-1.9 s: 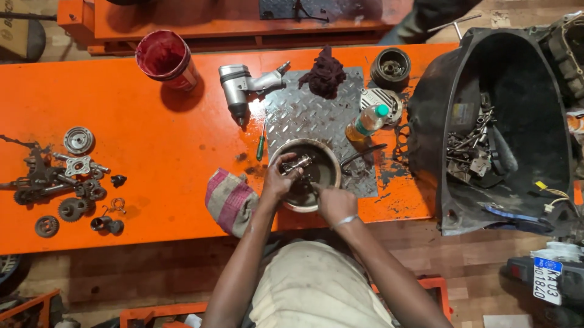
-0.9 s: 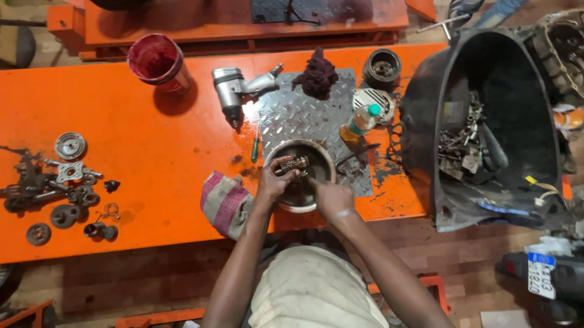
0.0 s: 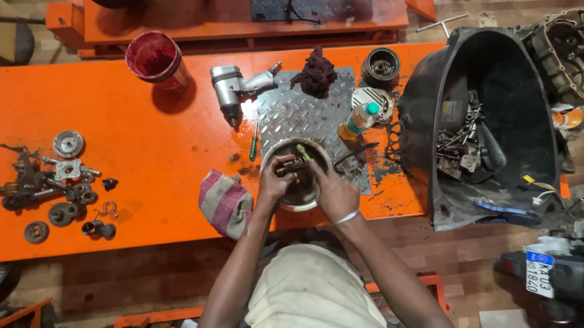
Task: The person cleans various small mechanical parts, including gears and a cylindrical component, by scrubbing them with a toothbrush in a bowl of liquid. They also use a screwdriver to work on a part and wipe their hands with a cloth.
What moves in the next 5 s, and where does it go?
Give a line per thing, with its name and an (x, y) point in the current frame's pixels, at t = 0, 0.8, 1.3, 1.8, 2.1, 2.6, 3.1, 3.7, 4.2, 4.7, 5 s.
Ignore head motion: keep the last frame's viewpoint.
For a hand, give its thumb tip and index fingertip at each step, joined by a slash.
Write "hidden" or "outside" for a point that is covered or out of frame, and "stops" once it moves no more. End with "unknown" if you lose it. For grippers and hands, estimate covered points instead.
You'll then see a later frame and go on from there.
grooved metal cylindrical part: (292, 166) (290, 162) (290, 163) (287, 155) (296, 154) (300, 159) (300, 161) (294, 158) (287, 161) (290, 162) (294, 163)
green toothbrush: (307, 158) (304, 170) (309, 180) (307, 175) (295, 164) (298, 163) (301, 169) (298, 173) (307, 179) (325, 172) (307, 168)
left hand: (298, 174)/(294, 157) (296, 169)/(293, 153) (295, 172)/(287, 146) (285, 159)/(285, 148) (290, 161)/(290, 150) (291, 163)/(294, 155) (289, 158)/(298, 160) (278, 154)/(289, 155) (282, 163)/(287, 151) (276, 149)/(287, 152) (277, 155)/(288, 154)
right hand: (318, 186)/(313, 163) (317, 200)/(310, 174) (323, 204)/(315, 180) (320, 203)/(311, 180) (313, 196)/(305, 171) (317, 200)/(307, 173) (317, 204)/(310, 177) (315, 205)/(309, 181) (321, 188)/(315, 180) (331, 196)/(327, 176) (315, 206)/(315, 176)

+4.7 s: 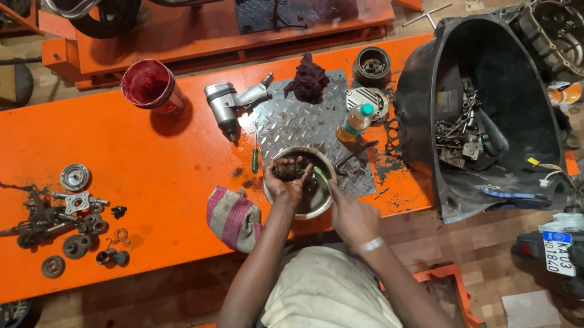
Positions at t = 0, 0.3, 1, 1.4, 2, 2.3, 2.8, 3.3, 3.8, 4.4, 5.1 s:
green toothbrush: (324, 179) (305, 177) (305, 194) (327, 185) (303, 178) (301, 186) (310, 180) (300, 187) (302, 175) (307, 190) (331, 190)
left hand: (274, 160)/(284, 162) (275, 166)/(286, 164) (281, 162)/(288, 152) (271, 158)/(284, 159) (270, 161)/(282, 163) (271, 163)/(282, 167) (294, 167)/(293, 165) (307, 176)/(295, 172) (305, 178)/(296, 172) (281, 159)/(299, 165) (291, 164)/(291, 167)
right hand: (332, 202)/(326, 182) (317, 214)/(314, 184) (317, 221)/(313, 190) (337, 204)/(327, 188) (319, 217)/(311, 188) (318, 218)/(309, 190) (319, 189)/(318, 188) (318, 224)/(307, 195) (316, 205)/(307, 180) (328, 215)/(318, 190) (343, 210)/(340, 194)

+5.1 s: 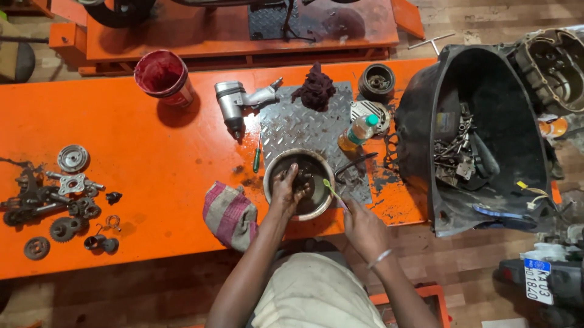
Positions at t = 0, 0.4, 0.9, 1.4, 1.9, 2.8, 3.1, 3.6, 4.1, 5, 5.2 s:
green toothbrush: (333, 192) (312, 176) (311, 177) (313, 186) (313, 181) (318, 184) (312, 187) (313, 190) (308, 186) (314, 184) (313, 184)
left hand: (294, 165)/(293, 169) (299, 176)/(292, 176) (290, 174)/(291, 171) (282, 171)/(291, 166) (295, 171)/(298, 171) (297, 179)/(306, 169) (295, 164)/(307, 171) (286, 168)/(297, 170) (294, 177)/(299, 174) (291, 165)/(301, 169) (283, 163)/(293, 165)
right hand: (343, 212)/(341, 198) (326, 197)/(323, 179) (327, 199)/(318, 176) (318, 196)/(312, 185) (328, 204)/(319, 182) (331, 208)/(327, 183) (322, 216)/(318, 188) (323, 198)/(314, 186) (321, 209)/(315, 181) (325, 215)/(320, 186) (329, 214)/(322, 187)

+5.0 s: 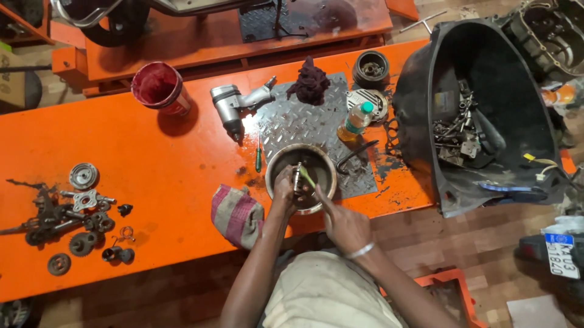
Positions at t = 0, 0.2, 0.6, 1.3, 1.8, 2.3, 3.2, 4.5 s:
green toothbrush: (310, 181) (309, 181) (309, 182) (318, 170) (309, 188) (313, 186) (313, 193) (326, 168)
left hand: (288, 165)/(298, 167) (280, 164)/(291, 165) (275, 162)/(289, 163) (281, 160)/(296, 167) (278, 163)/(293, 165) (284, 159)/(300, 163) (288, 160)/(299, 165) (283, 160)/(297, 166)
right hand: (325, 210)/(316, 182) (329, 210)/(319, 183) (321, 189)/(314, 180) (328, 201)/(319, 179) (325, 211)/(316, 189) (328, 208)/(321, 185) (334, 219)/(323, 196) (335, 195)/(327, 174)

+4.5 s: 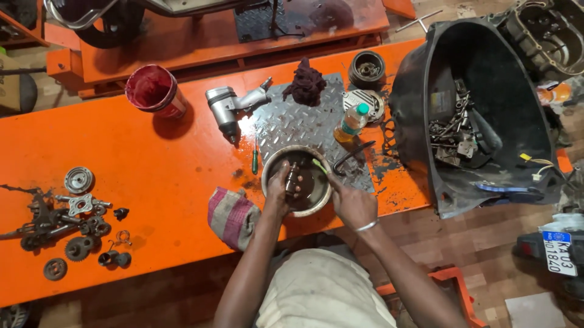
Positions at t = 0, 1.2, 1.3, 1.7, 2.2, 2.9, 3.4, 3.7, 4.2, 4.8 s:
grooved metal cylindrical part: (293, 179) (301, 188) (299, 186) (294, 178) (293, 178) (291, 184) (289, 180) (288, 183) (290, 182) (290, 177)
green toothbrush: (323, 169) (316, 188) (314, 186) (321, 175) (302, 181) (309, 174) (291, 182) (315, 186) (307, 182) (316, 170)
left hand: (281, 162)/(294, 167) (296, 172)/(304, 178) (294, 173)/(302, 176) (283, 165)/(296, 165) (277, 165)/(286, 168) (278, 166)/(289, 172) (274, 166)/(288, 169) (272, 166)/(285, 172) (277, 169)/(286, 165) (270, 167)/(292, 164)
right hand: (332, 197)/(324, 176) (333, 210)/(320, 188) (333, 209)/(321, 189) (330, 195)/(323, 176) (315, 214)/(313, 187) (319, 198)/(312, 179) (311, 209)/(301, 186) (327, 199)/(318, 184) (320, 208)/(314, 183) (322, 192)/(318, 174)

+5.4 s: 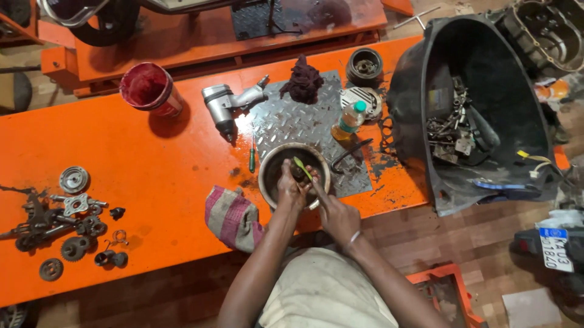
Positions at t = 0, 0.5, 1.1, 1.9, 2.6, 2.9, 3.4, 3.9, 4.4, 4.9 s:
grooved metal cylindrical part: (300, 174) (294, 186) (282, 185) (301, 165) (292, 168) (295, 168) (301, 168) (296, 165) (287, 168) (291, 166)
green toothbrush: (307, 173) (314, 179) (309, 187) stops
plastic bottle with green cap: (349, 121) (349, 121) (356, 124) (354, 169) (349, 181) (342, 192) (335, 197) (343, 207) (367, 194) (367, 200)
left hand: (286, 160)/(298, 163) (288, 170)/(288, 171) (269, 168)/(285, 172) (311, 169)/(300, 156) (301, 172)/(299, 161) (300, 162)/(292, 156) (301, 162)/(305, 156) (303, 167)/(299, 161) (277, 156)/(295, 166) (278, 151)/(296, 163)
right hand: (323, 211)/(315, 186) (325, 185)/(324, 170) (348, 117)/(354, 110) (334, 181)/(343, 155) (331, 190)/(338, 162) (329, 192)/(337, 161) (323, 202)/(320, 183) (325, 209)/(327, 181) (335, 208)/(337, 178) (336, 202)/(347, 170)

